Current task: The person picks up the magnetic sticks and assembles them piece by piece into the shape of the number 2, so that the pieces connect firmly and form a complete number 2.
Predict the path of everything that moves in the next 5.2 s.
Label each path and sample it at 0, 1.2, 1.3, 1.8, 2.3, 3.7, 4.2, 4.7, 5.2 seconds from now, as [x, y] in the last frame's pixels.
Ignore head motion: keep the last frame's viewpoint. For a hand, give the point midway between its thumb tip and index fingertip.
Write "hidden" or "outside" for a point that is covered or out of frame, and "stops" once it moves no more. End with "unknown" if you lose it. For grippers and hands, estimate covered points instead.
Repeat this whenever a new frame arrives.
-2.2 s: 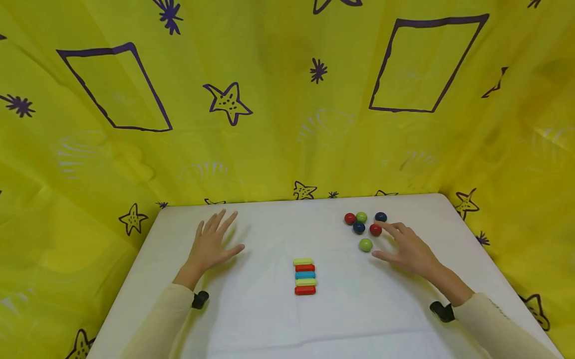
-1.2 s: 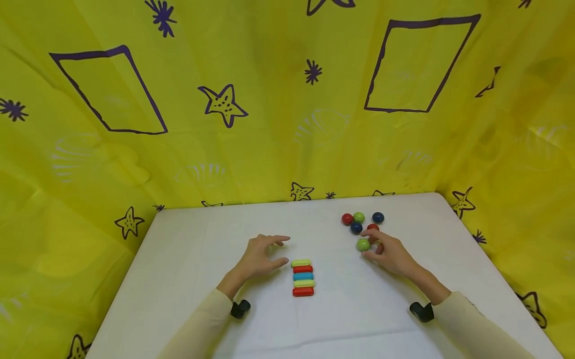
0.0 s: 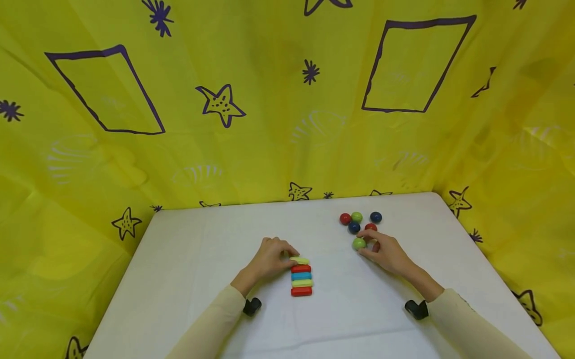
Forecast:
pale yellow magnetic stick: [300, 260] [306, 250] [308, 250] [322, 245] [330, 245] [337, 249] [342, 250] stops
left hand: [302, 261] [310, 252] [313, 252] [326, 247] [334, 247] [342, 250] [344, 230] [348, 220] [351, 219]

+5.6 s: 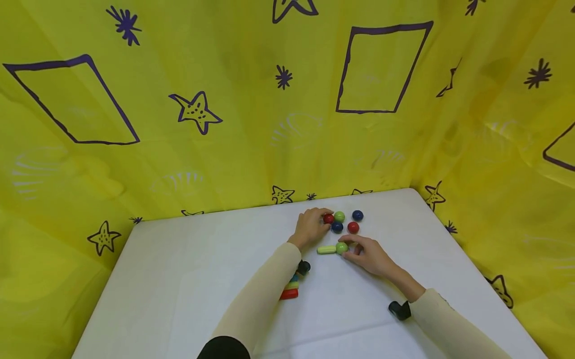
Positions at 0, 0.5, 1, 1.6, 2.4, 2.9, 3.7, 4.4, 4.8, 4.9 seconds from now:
pale yellow magnetic stick: [327, 250] [327, 249] [327, 249] [325, 245] [325, 244] [325, 245] [320, 246] [301, 243] [292, 238] [291, 237]
green magnetic ball: [341, 248] [342, 247] [342, 247] [340, 245] [340, 242] [340, 243] [335, 244] [315, 241] [306, 236] [306, 235]
red magnetic ball: [329, 218] [324, 219] [314, 224] [306, 236] [306, 244] [309, 245] [306, 246] [285, 244] [277, 240] [277, 238]
left hand: [336, 219] [330, 220] [320, 224] [312, 237] [312, 246] [315, 247] [311, 248] [291, 246] [283, 240] [282, 239]
right hand: [346, 250] [345, 250] [346, 249] [344, 246] [343, 245] [343, 245] [340, 244] [319, 243] [310, 236] [309, 235]

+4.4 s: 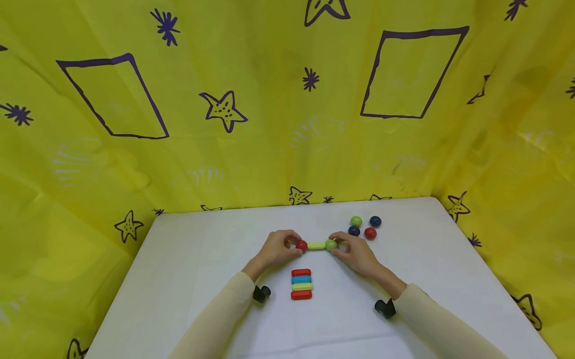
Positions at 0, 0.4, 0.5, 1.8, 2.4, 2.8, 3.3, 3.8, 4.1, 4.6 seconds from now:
pale yellow magnetic stick: [316, 245] [308, 239] [307, 238] [315, 232] stops
green magnetic ball: [331, 244] [322, 238] [322, 237] [328, 231] stops
red magnetic ball: [301, 245] [293, 240] [293, 238] [301, 232] stops
red magnetic stick: [301, 272] [301, 272] [301, 272] [301, 272] [301, 272] [300, 272] [301, 273] [303, 266] [314, 261] [332, 259]
left hand: [306, 248] [298, 241] [298, 240] [306, 234] stops
right hand: [335, 246] [326, 239] [325, 238] [327, 234] [308, 263] [302, 272] [303, 273] [306, 267] [316, 262] [335, 259]

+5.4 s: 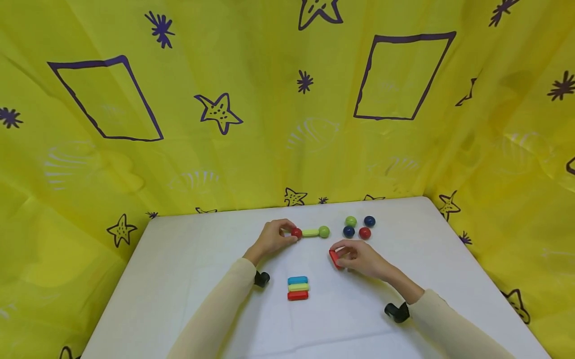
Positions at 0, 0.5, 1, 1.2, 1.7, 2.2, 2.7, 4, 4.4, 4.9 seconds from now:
red magnetic stick: [335, 259] [331, 249] [330, 245] stops
right hand: [338, 258] [334, 247] [333, 243] [333, 243] [332, 243] [331, 244] [331, 246] [334, 243] [348, 235] [366, 225]

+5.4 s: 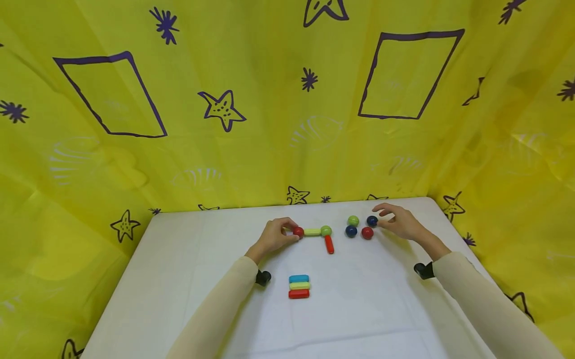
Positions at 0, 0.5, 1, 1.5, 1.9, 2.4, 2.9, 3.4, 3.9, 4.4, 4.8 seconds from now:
dark blue magnetic ball: [372, 221] [372, 221] [372, 221] [373, 221] [377, 224] [384, 231] [382, 240] [370, 248] [353, 255] [340, 256] [339, 256]
right hand: [380, 217] [376, 218] [377, 221] [377, 222] [382, 224] [388, 232] [387, 241] [375, 249] [358, 256] [345, 258] [344, 258]

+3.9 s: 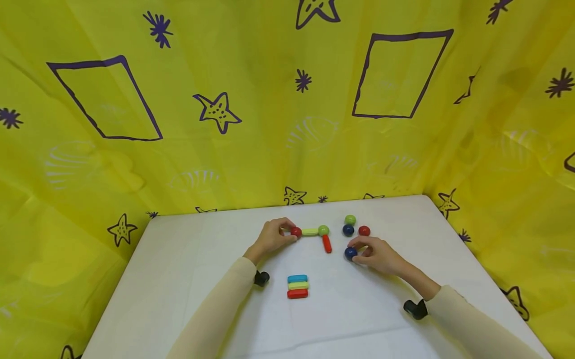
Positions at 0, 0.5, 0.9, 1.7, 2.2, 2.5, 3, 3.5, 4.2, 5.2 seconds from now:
dark blue magnetic ball: [350, 253] [337, 255] stops
left hand: [301, 234] [301, 234] [301, 234] [318, 230] [330, 242] [332, 243] [334, 246] [335, 246] stops
right hand: [355, 255] [343, 257] stops

